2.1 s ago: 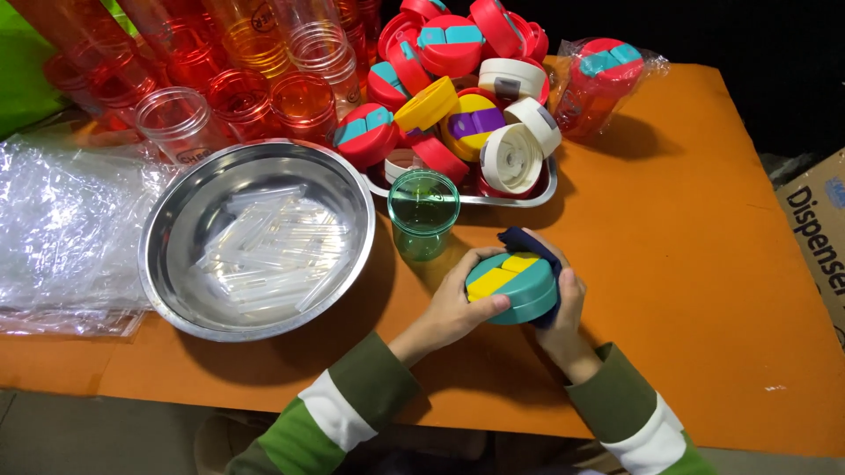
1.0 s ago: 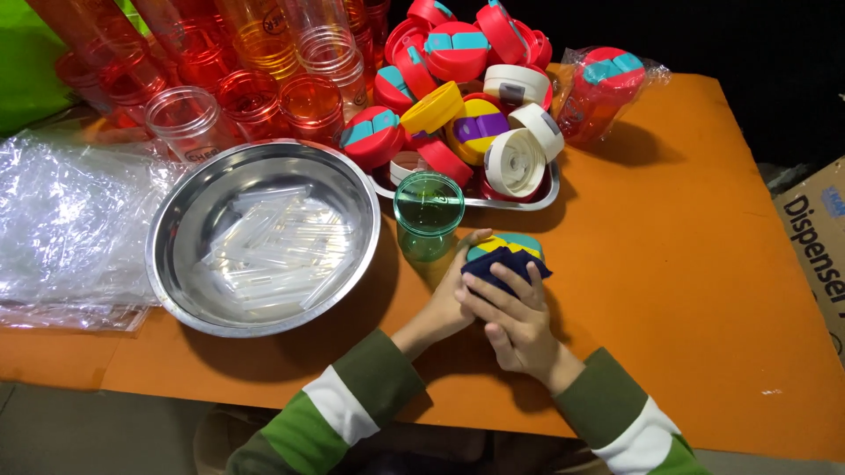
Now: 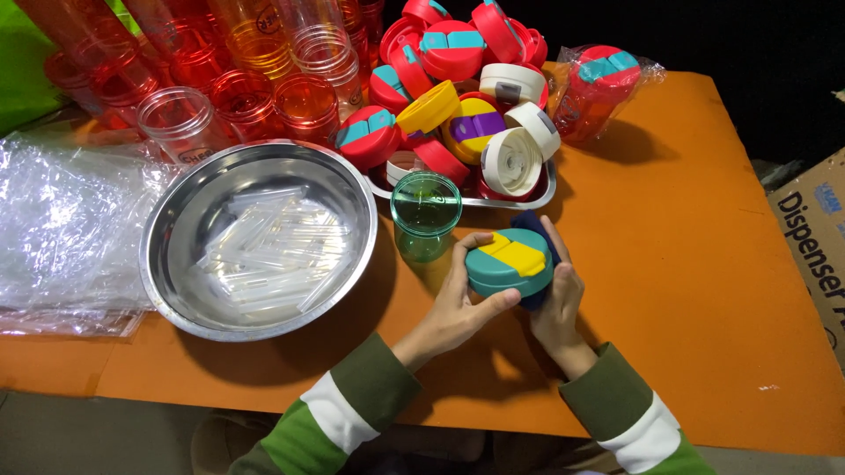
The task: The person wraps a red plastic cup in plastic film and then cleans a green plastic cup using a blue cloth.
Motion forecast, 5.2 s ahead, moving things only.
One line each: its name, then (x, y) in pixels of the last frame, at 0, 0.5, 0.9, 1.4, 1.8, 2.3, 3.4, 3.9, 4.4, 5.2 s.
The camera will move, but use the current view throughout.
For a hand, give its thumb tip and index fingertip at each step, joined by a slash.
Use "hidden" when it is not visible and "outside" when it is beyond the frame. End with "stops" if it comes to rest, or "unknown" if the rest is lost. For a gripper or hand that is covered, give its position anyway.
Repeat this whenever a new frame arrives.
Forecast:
teal and yellow cup lid: (510, 264) (491, 255) (490, 250) (526, 270) (513, 251) (528, 268) (516, 264) (518, 274) (514, 277) (482, 282)
dark blue cloth: (532, 227) (517, 270) (510, 272) (553, 242) (545, 281) (562, 264) (540, 268) (550, 276) (543, 280) (504, 280)
left hand: (520, 298)/(492, 235) (510, 282)/(481, 235) (506, 280)/(475, 232) (518, 315)/(496, 228) (521, 301)/(467, 219) (524, 318)/(494, 223) (522, 316)/(493, 236) (520, 312)/(500, 230) (530, 328)/(497, 259) (474, 259)/(491, 220)
right hand: (566, 273)/(541, 224) (507, 297)/(519, 254) (508, 302)/(510, 266) (574, 268)/(549, 228) (541, 308)/(563, 258) (572, 277)/(581, 232) (548, 304)/(545, 259) (555, 324)/(558, 274) (570, 291)/(528, 247) (504, 303)/(514, 246)

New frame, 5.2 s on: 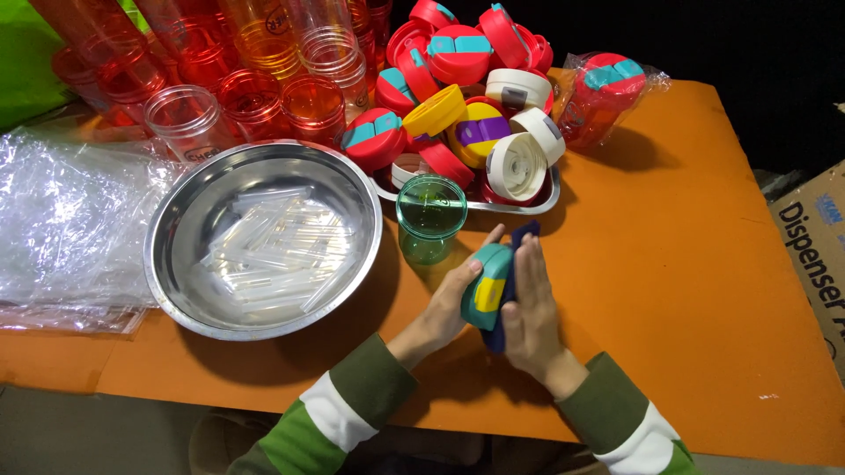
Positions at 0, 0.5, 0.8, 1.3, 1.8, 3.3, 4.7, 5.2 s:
teal and yellow cup lid: (487, 286) (479, 279) (473, 286) (483, 284) (488, 283) (522, 282) (514, 269) (500, 248)
dark blue cloth: (510, 285) (508, 284) (497, 273) (508, 285) (514, 283) (538, 305) (578, 272) (508, 293)
left hand: (479, 263)/(497, 225) (458, 242)/(493, 238) (466, 247)/(501, 244) (480, 258)/(493, 239) (477, 247)/(496, 238) (498, 270)/(509, 231) (537, 318)/(491, 225) (507, 289)/(469, 222)
right hand: (510, 307)/(520, 251) (512, 307)/(505, 256) (477, 338)/(471, 292) (513, 300)/(509, 245) (512, 296)/(513, 238) (485, 310)/(539, 245) (553, 243)/(545, 231) (490, 309)/(486, 286)

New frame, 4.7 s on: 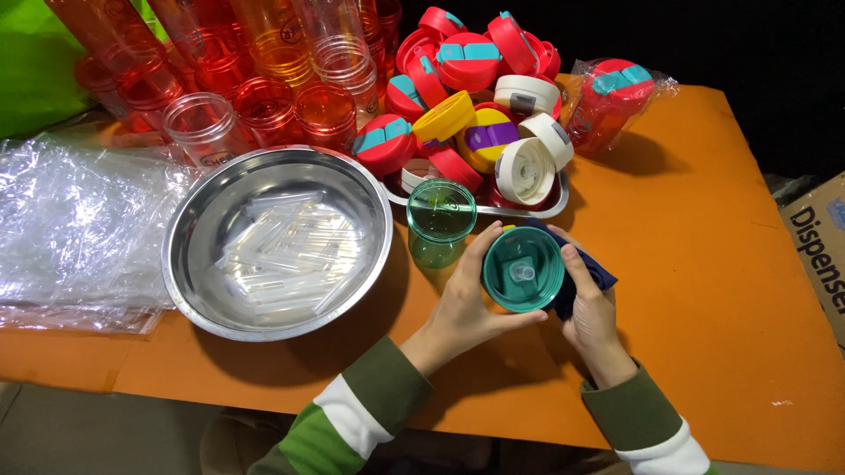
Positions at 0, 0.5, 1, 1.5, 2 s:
teal and yellow cup lid: (523, 269) (509, 249) (508, 252) (512, 258) (507, 252)
dark blue cloth: (586, 273) (516, 294) stops
left hand: (546, 318)/(500, 226) (515, 290)/(478, 222) (517, 289)/(482, 226) (509, 299)/(491, 228) (517, 295)/(481, 225)
right hand: (562, 244)/(553, 232) (498, 309)/(495, 286) (494, 318)/(489, 287) (511, 328)/(492, 292) (516, 320)/(493, 285)

